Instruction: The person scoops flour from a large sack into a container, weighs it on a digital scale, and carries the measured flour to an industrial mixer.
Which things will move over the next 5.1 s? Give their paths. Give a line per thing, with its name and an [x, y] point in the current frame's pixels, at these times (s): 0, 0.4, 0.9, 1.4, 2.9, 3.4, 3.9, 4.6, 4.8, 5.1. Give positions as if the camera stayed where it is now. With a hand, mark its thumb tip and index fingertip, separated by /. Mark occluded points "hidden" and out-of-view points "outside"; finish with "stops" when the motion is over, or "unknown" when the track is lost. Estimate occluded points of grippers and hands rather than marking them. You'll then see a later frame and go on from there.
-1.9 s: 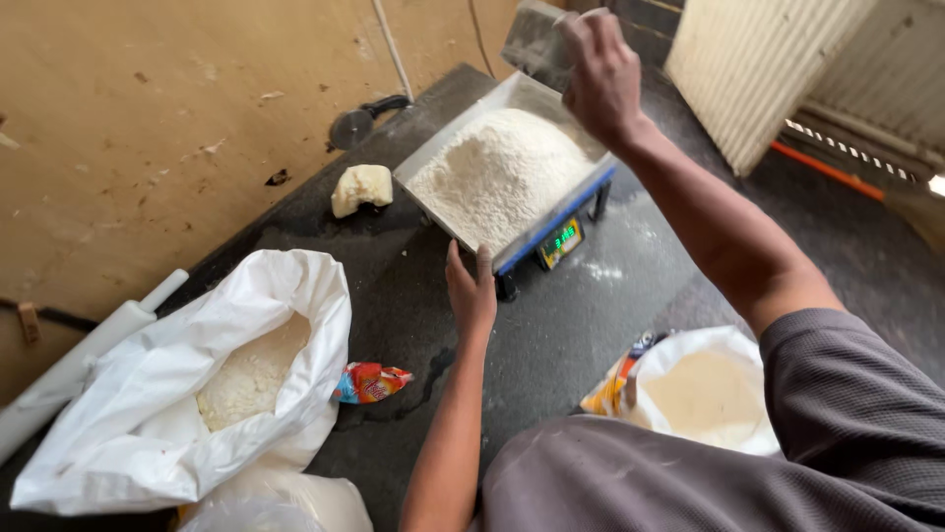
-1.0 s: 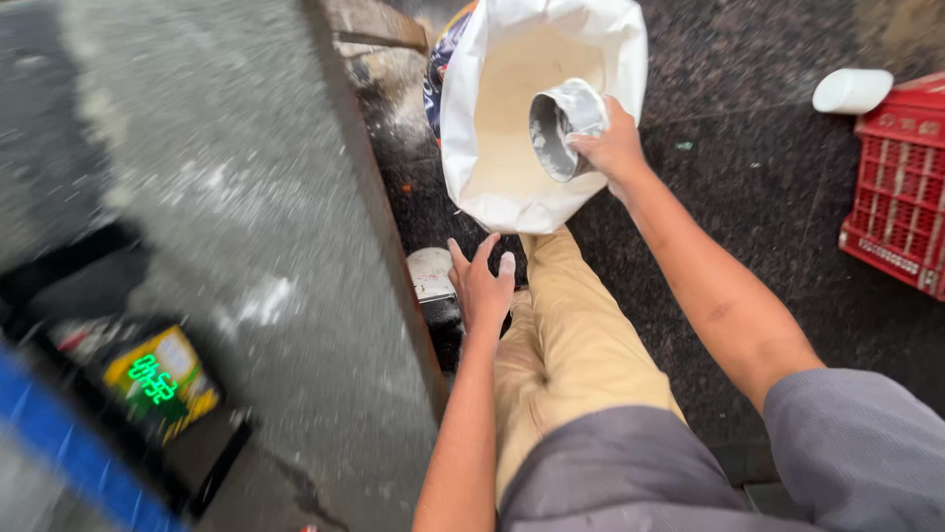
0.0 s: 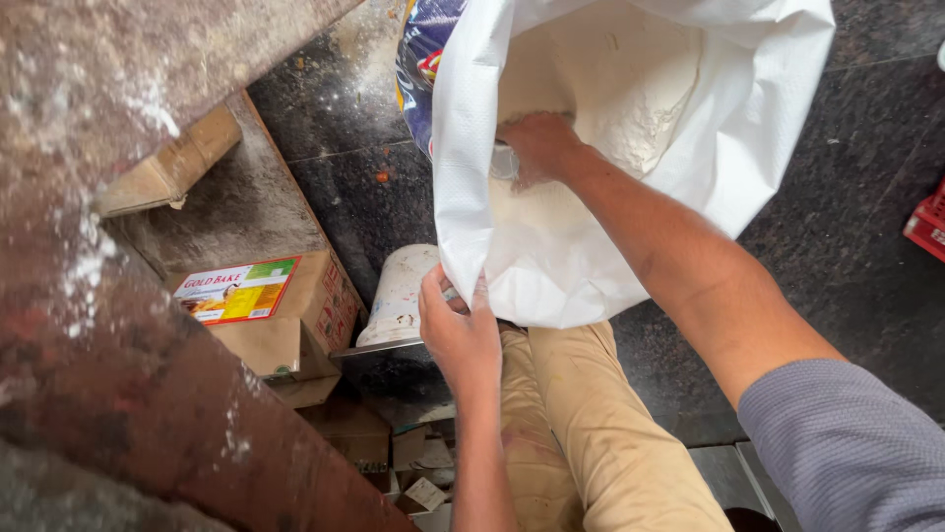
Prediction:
round metal scoop cup: [509, 151] [552, 196] [664, 231] outside hidden hidden hidden hidden hidden hidden
left hand: [481, 276]/[447, 262] [489, 336]/[467, 314] outside outside outside outside outside outside outside outside
right hand: [519, 188]/[496, 138] [555, 188]/[535, 152] [749, 219]/[705, 152] outside unknown

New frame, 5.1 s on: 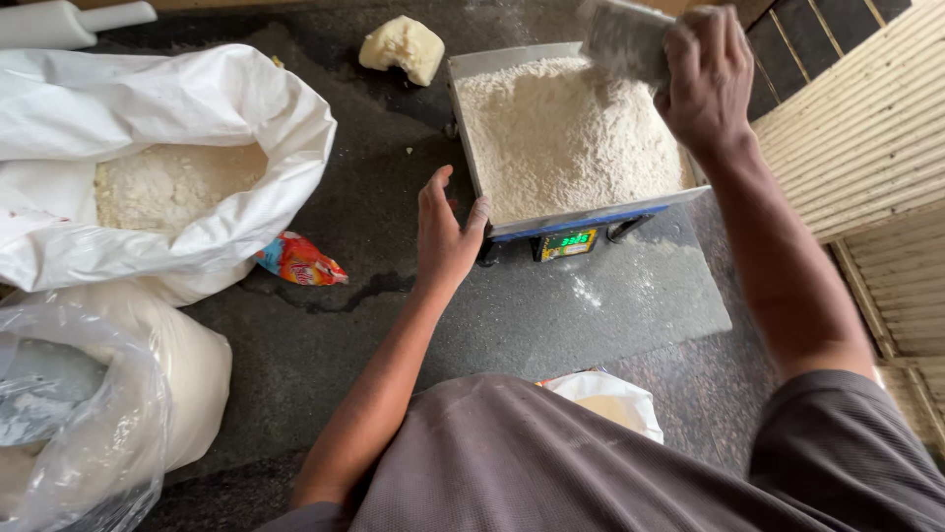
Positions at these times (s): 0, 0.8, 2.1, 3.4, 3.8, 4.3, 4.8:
round metal scoop cup: [629, 40] [767, 263] [538, 409] [689, 425] [791, 179] [649, 26] [646, 8]
left hand: [484, 198]/[447, 163] [499, 273]/[495, 274] [578, 440]/[572, 429] [496, 361]/[504, 341] [408, 249]/[414, 230] [393, 216]/[391, 199] [414, 208]/[412, 192]
right hand: [699, 45]/[695, 22] [804, 287]/[831, 269] [526, 407]/[544, 401] [708, 459]/[711, 449] [811, 225]/[814, 195] [697, 50]/outside [694, 26]/outside

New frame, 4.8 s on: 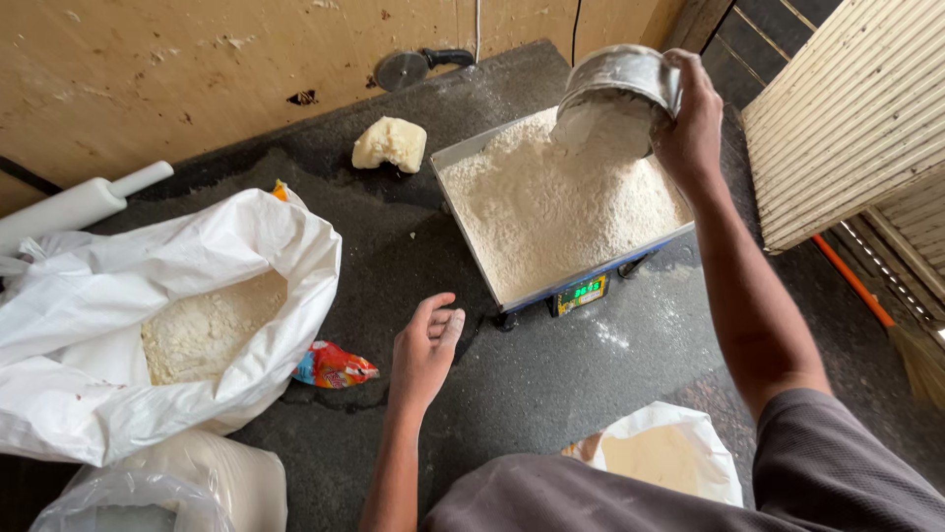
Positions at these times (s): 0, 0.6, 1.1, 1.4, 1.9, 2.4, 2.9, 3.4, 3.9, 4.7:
round metal scoop cup: [620, 99] [628, 101] [637, 105] [622, 107] [624, 101] [626, 133] [794, 355] [725, 480] [707, 472] hidden
rectangular metal tray: [564, 204] [564, 204] [564, 204] [564, 204] [564, 204] [564, 204] [564, 204] [564, 204] [557, 204] [572, 233]
left hand: [461, 315]/[454, 297] [465, 305]/[461, 292] [471, 309]/[468, 294] [477, 311]/[474, 297] [477, 315]/[474, 299] [487, 326]/[483, 310] [491, 328]/[482, 313] [492, 282]/[483, 288] [498, 278]/[487, 299] [597, 368]/[594, 378]
right hand: [667, 104]/[665, 62] [698, 102]/[709, 33] [710, 94]/[700, 62] [688, 119]/[689, 66] [666, 108]/[693, 71] [666, 139]/[695, 113] [790, 394]/[823, 361] [737, 500]/[748, 499] [737, 471]/[761, 489] [654, 292]/[647, 289]

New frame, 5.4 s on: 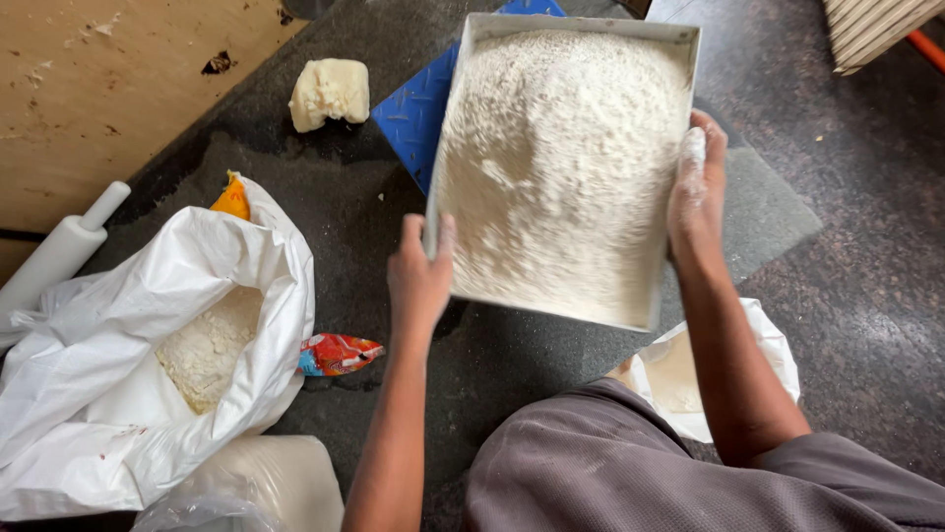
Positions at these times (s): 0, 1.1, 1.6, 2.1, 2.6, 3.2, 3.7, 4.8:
rectangular metal tray: [564, 170] outside outside outside outside outside outside outside
left hand: [450, 221]/[443, 236] outside outside outside outside outside outside outside
right hand: [692, 139]/[685, 115] outside outside outside outside outside outside outside

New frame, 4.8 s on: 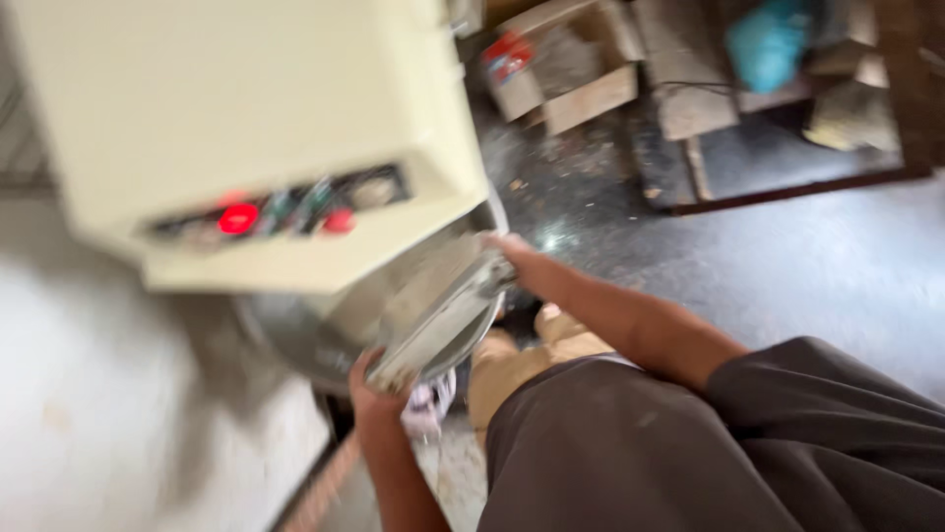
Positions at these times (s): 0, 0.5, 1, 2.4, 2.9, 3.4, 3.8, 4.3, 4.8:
rectangular metal tray: [440, 310] [435, 316] [428, 314] [427, 320] [444, 350] [499, 365] [702, 288] [942, 143] outside
left hand: [375, 354]/[380, 345] [368, 323]/[368, 320] [357, 341]/[363, 333] [355, 351]/[360, 341] [373, 381]/[375, 370] [438, 430]/[412, 391] [614, 364]/[564, 320] [803, 160]/[760, 153] outside
right hand: [485, 239]/[481, 248] [488, 267]/[482, 255] [492, 268]/[485, 268] [489, 280]/[475, 273] [510, 306]/[490, 297] [578, 317]/[555, 319] [812, 307]/[789, 297] outside outside

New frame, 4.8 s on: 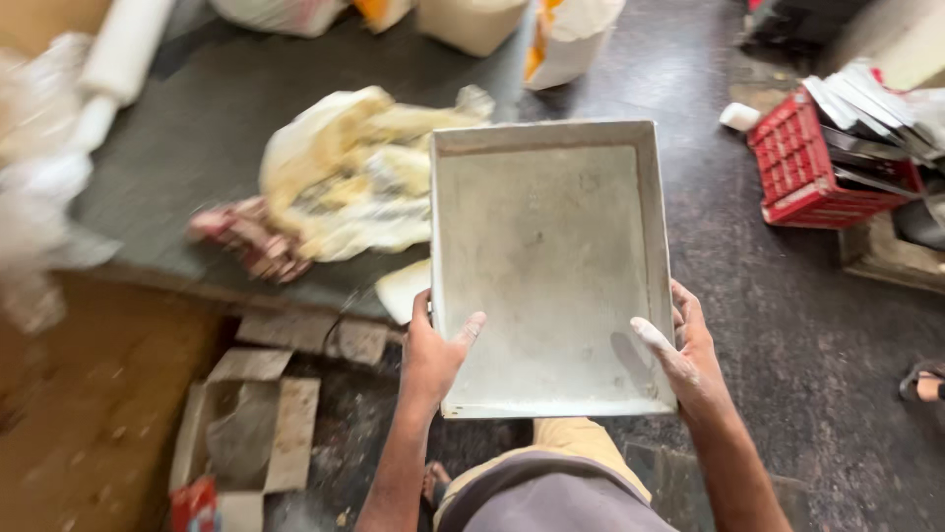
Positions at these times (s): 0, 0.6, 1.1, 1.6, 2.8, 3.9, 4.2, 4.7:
rectangular metal tray: [549, 270] [774, 113] [846, 96] [846, 57] [852, 74] outside outside outside
left hand: [479, 311]/[443, 287] [699, 120]/[680, 106] [781, 52]/[762, 59] [784, 17]/[772, 24] [785, 46]/[763, 48] outside outside outside
right hand: [640, 325]/[662, 273] [849, 169]/[862, 170] [875, 160]/[899, 171] [885, 121]/[898, 128] outside outside/[819, 3] outside outside

